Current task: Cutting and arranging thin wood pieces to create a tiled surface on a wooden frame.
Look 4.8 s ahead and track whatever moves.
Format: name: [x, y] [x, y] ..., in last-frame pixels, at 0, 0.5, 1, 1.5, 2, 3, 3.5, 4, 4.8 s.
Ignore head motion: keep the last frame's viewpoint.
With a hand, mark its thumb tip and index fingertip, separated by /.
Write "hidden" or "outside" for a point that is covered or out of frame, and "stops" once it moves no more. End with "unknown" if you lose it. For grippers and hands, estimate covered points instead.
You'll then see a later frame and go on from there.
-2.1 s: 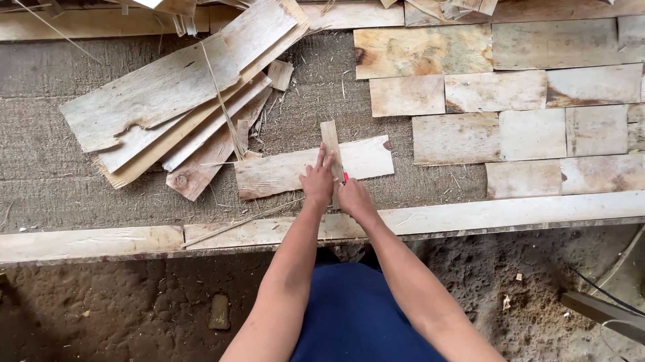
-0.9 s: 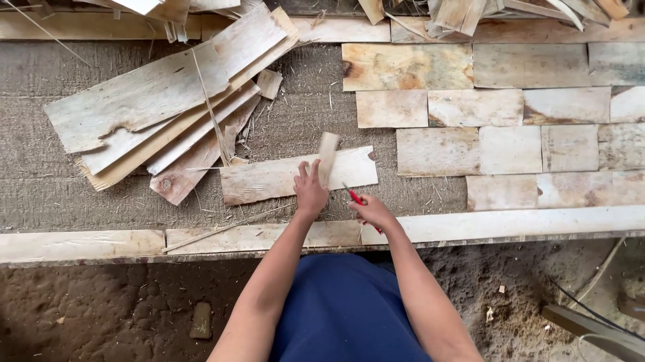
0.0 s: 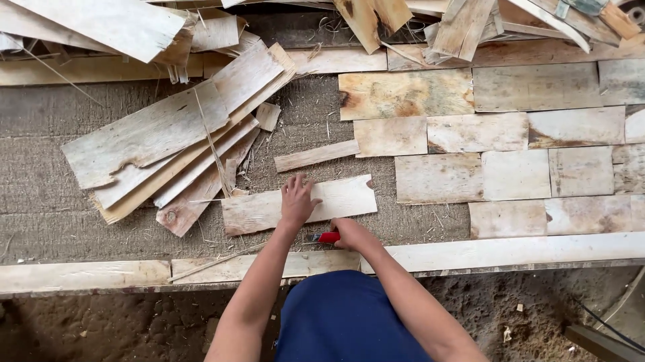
pale wood veneer sheet: [299, 204] [296, 206] [307, 215] [307, 226] [316, 223] [323, 218] [328, 217] [330, 213] [328, 218]
left hand: [320, 202]/[312, 184] [319, 196]/[313, 188] [332, 198]/[328, 198] [339, 192]/[324, 204] [344, 187]/[334, 199] [347, 176]/[339, 191] [350, 176]/[342, 191] [352, 175]/[344, 188] [363, 178]/[350, 194]
right hand: [337, 246]/[333, 232] [329, 246]/[331, 232] [350, 190]/[355, 185] [350, 186]/[358, 200] [359, 177]/[367, 194] [388, 172]/[396, 164] [401, 163]/[401, 176] [405, 162]/[400, 177] [396, 164]/[399, 177]

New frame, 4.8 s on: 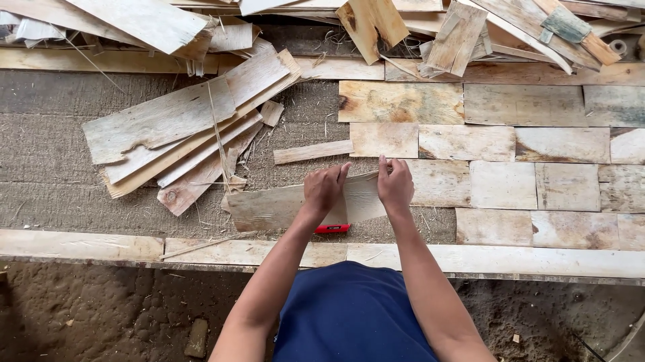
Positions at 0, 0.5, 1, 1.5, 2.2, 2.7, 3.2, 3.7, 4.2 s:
pale wood veneer sheet: [314, 203] [322, 202] [319, 195] [281, 170] [276, 191] [270, 194] stops
red utility knife: [331, 229] [331, 229] [331, 229] [331, 229] [331, 229] [323, 230] [325, 203] [308, 182] [304, 182]
left hand: [350, 166]/[337, 183] [348, 161]/[337, 187] [354, 178]/[342, 184] [298, 176]/[302, 171] [285, 215]/[289, 182] [286, 213]/[289, 182] stops
right hand: [381, 157]/[384, 171] [380, 157]/[378, 174] [383, 152]/[384, 169] [342, 179]/[353, 173] [337, 192]/[339, 181] [326, 213]/[322, 205] [314, 208]/[319, 204] [293, 188]/[304, 192] [291, 185]/[301, 190]

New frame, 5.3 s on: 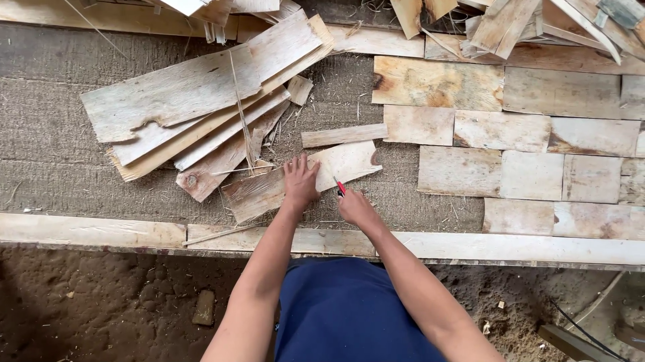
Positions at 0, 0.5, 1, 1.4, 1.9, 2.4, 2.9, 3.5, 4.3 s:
pale wood veneer sheet: [300, 180] [304, 179] [304, 179] [304, 179] [304, 180] [304, 180] [301, 186] [309, 182] [321, 196]
red utility knife: [342, 190] [336, 177] [335, 177] [337, 178] [338, 184] [346, 198] [358, 208] [368, 215] [368, 215]
left hand: [316, 195]/[318, 164] [319, 196]/[317, 165] [318, 195]/[318, 166] [320, 197]/[318, 165] [319, 195]/[317, 165] [320, 195]/[318, 165] [314, 203]/[311, 158] [327, 210]/[323, 160] [354, 162]/[340, 180]
right hand: [334, 201]/[344, 204] [330, 184]/[340, 189] [329, 184]/[340, 190] [331, 187]/[339, 192] [334, 191]/[343, 197] [340, 206]/[349, 210] [357, 217]/[363, 204] [387, 160]/[385, 171] [402, 152]/[398, 176]

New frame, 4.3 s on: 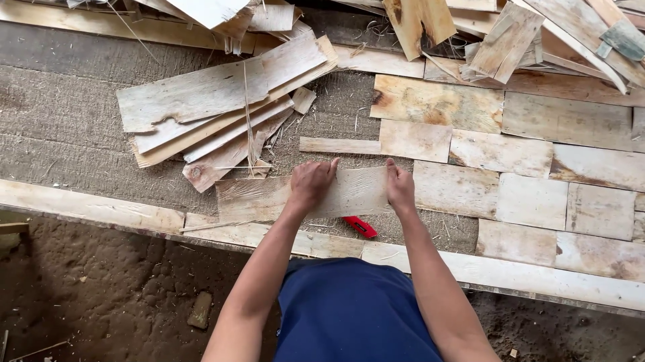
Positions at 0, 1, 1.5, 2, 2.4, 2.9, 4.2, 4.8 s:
pale wood veneer sheet: [306, 195] [319, 195] [319, 192] [322, 190] [333, 192] [291, 191] [264, 188] [272, 183]
small notched veneer offcut: hidden hidden hidden hidden hidden [390, 166] [353, 35] [347, 35]
left hand: [339, 164]/[326, 182] [351, 164]/[337, 183] [349, 157]/[337, 176] [347, 154]/[337, 176] [349, 148]/[345, 171] [345, 150]/[335, 168] [309, 151]/[307, 170] [320, 175]/[320, 165]
right hand: [387, 160]/[384, 184] [401, 161]/[397, 184] [400, 164]/[394, 184] [402, 162]/[394, 182] [401, 161]/[389, 180] [417, 158]/[403, 171] [366, 50]/[373, 54] [327, 173]/[327, 174]

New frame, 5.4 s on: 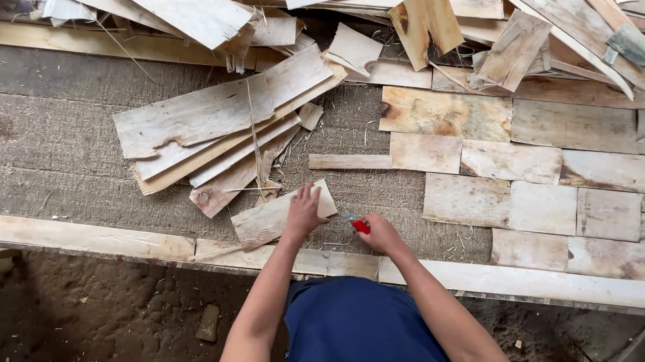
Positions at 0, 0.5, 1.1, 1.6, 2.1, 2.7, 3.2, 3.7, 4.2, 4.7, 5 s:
pale wood veneer sheet: [283, 213] [284, 214] [284, 213] [284, 213] [285, 214] [283, 214] [285, 214] [293, 216] [338, 223] [353, 221] [359, 218]
red utility knife: [360, 226] [343, 196] [339, 204] [343, 215] [339, 195] [332, 189] [337, 199] [369, 231] [398, 227] [410, 235] [419, 235]
left hand: [330, 225]/[319, 190] [322, 221]/[315, 188] [322, 218]/[315, 188] [321, 218]/[315, 188] [322, 220]/[317, 188] [320, 218]/[317, 189] [319, 218]/[317, 189] [331, 227]/[326, 192] [366, 239]/[362, 205] [312, 215]/[303, 202] [317, 208]/[310, 197]
right hand: [358, 237]/[361, 226] [339, 201]/[341, 202] [334, 212]/[340, 216] [339, 223]/[345, 228] [334, 202]/[338, 206] [326, 196]/[332, 200] [330, 206]/[337, 211] [362, 225]/[359, 231] [384, 226]/[392, 229] [394, 237]/[404, 240] [400, 237]/[408, 233]

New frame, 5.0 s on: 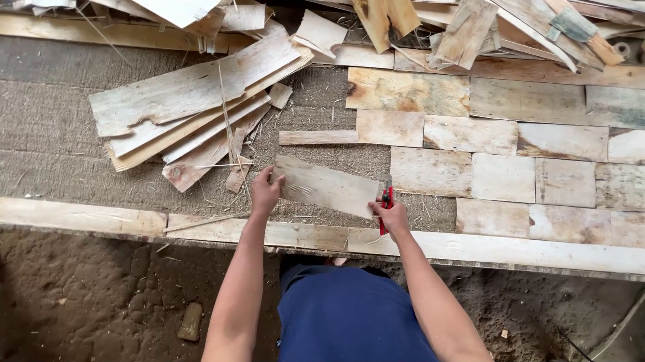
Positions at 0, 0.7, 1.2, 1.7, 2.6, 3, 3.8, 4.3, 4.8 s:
pale wood veneer sheet: [326, 187] [324, 181] [332, 187] [323, 187] [317, 181] [342, 186] [392, 202] [405, 210] [406, 210]
red utility knife: [387, 205] [405, 210] [392, 226] [391, 225] [374, 209] [420, 208] [457, 216] [466, 219] [467, 216]
left hand: [285, 177]/[279, 167] [276, 188]/[277, 182] [282, 190]/[282, 184] [275, 189]/[277, 184] [270, 186]/[272, 181] [293, 188]/[293, 181] [351, 209]/[337, 191] [367, 217]/[355, 198] [368, 219]/[355, 199]
right hand: [366, 203]/[375, 202] [386, 202]/[390, 202] [378, 239]/[383, 242] [380, 235]/[384, 237] [359, 210]/[364, 205] [412, 199]/[408, 199] [444, 216]/[447, 210] [454, 223]/[456, 218] [459, 224]/[460, 219]

